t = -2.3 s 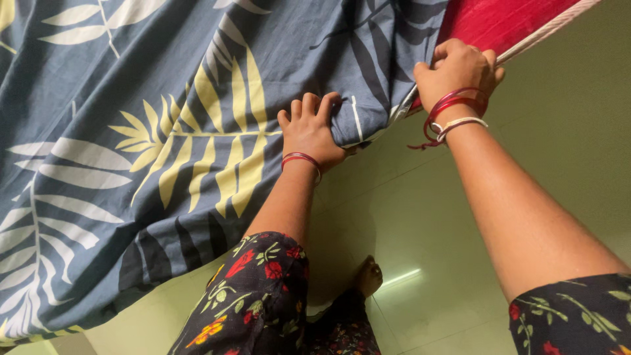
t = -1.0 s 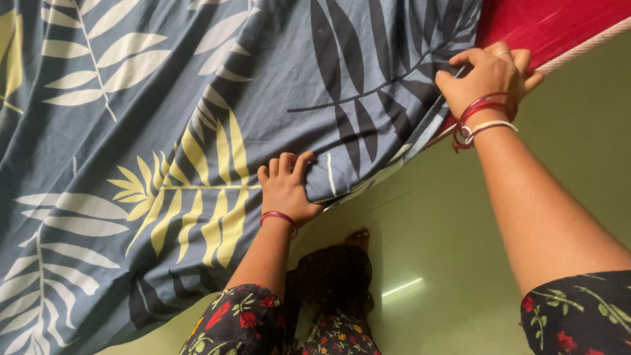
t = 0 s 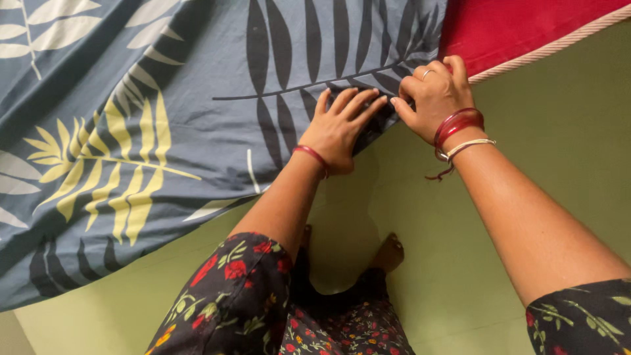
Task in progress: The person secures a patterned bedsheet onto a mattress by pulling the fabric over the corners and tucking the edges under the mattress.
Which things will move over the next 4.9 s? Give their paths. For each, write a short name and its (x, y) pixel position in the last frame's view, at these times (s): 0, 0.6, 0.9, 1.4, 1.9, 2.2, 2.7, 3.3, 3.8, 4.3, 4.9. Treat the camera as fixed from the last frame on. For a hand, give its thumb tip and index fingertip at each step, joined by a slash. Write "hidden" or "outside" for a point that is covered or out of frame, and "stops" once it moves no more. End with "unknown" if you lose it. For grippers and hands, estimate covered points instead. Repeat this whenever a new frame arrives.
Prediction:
blue leaf-patterned bedsheet: (187, 123) (251, 103) (240, 86) (242, 74) (244, 42) (254, 25) (260, 18) (307, 29) outside outside outside
left hand: (345, 153)/(381, 100) (433, 107)/(420, 46) (427, 83)/(412, 36) (439, 98)/(408, 36) (443, 96)/(412, 30) (443, 94)/(413, 30) (440, 95)/(409, 32) (489, 51)/(479, 38) (528, 37)/(519, 30) outside outside
right hand: (393, 101)/(406, 98) (423, 75)/(429, 70) (427, 59)/(428, 38) (415, 67)/(423, 30) (433, 38)/(431, 26) (454, 23)/(458, 9) (459, 22)/(471, 18) (480, 32)/(486, 26) (542, 20)/outside outside outside

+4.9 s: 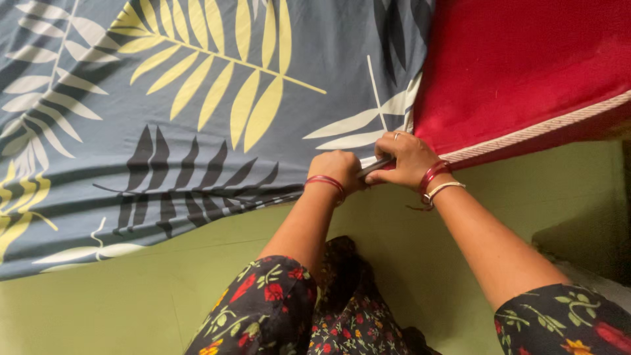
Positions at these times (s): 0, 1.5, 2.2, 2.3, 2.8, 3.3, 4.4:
blue leaf-patterned bedsheet: (202, 113) (210, 120) (227, 110) (229, 109) (263, 89) (261, 91) (237, 82)
left hand: (366, 189)/(349, 177) (352, 180)/(340, 182) (360, 163)/(352, 162) (361, 167)/(353, 165) (404, 144)/(397, 130) (399, 149)/(394, 129) (401, 157)/(402, 143)
right hand: (368, 179)/(383, 156) (369, 173)/(375, 161) (398, 134)/(402, 106) (406, 134)/(408, 105) (453, 124)/(458, 115) (439, 101)/(444, 97) (460, 9)/(467, 9)

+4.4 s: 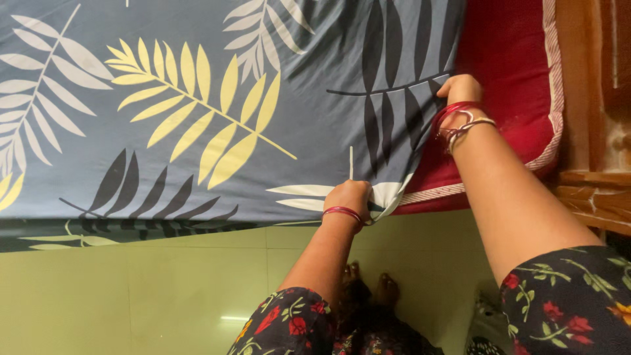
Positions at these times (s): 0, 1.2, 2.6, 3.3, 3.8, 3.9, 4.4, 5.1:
blue leaf-patterned bedsheet: (222, 116) (266, 120) (288, 111) (288, 107) (285, 109) (285, 110) (287, 92) (285, 98)
left hand: (361, 214)/(364, 201) (436, 155)/(439, 134) (470, 148)/(444, 150) (451, 141)/(454, 135) (456, 155)/(458, 144) (465, 165)/(460, 152) (442, 107)/(445, 90) (450, 113)/(449, 86)
right hand: (438, 90)/(446, 90) (467, 94)/(459, 101) (506, 105)/(495, 109) (492, 67)/(471, 73) (497, 97)/(487, 98) (483, 111)/(477, 116) (482, 107)/(479, 113) (491, 101)/(483, 95)

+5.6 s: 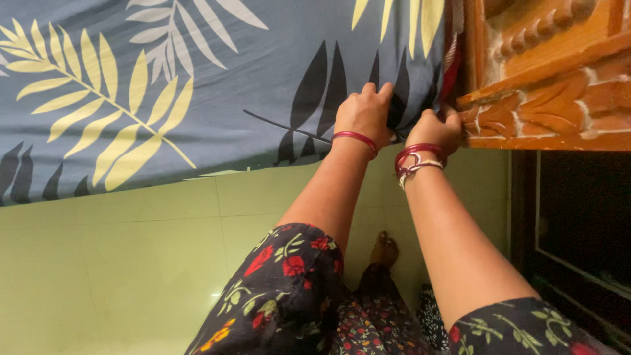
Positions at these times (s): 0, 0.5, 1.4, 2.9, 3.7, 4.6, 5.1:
blue leaf-patterned bedsheet: (222, 91) (211, 94) (231, 89) (218, 102) (218, 100) (233, 99) (237, 98)
left hand: (389, 137)/(384, 97) (390, 146)/(375, 84) (399, 137)/(364, 95) (374, 106)/(391, 80) (387, 114)/(391, 80) (381, 121)/(371, 85) (385, 133)/(391, 88)
right hand: (429, 111)/(442, 103) (415, 45)/(418, 32) (437, 16)/(435, 21) (412, 45)/(410, 45) (421, 43)/(421, 52) (436, 51)/(431, 58) (450, 91)/(441, 95)

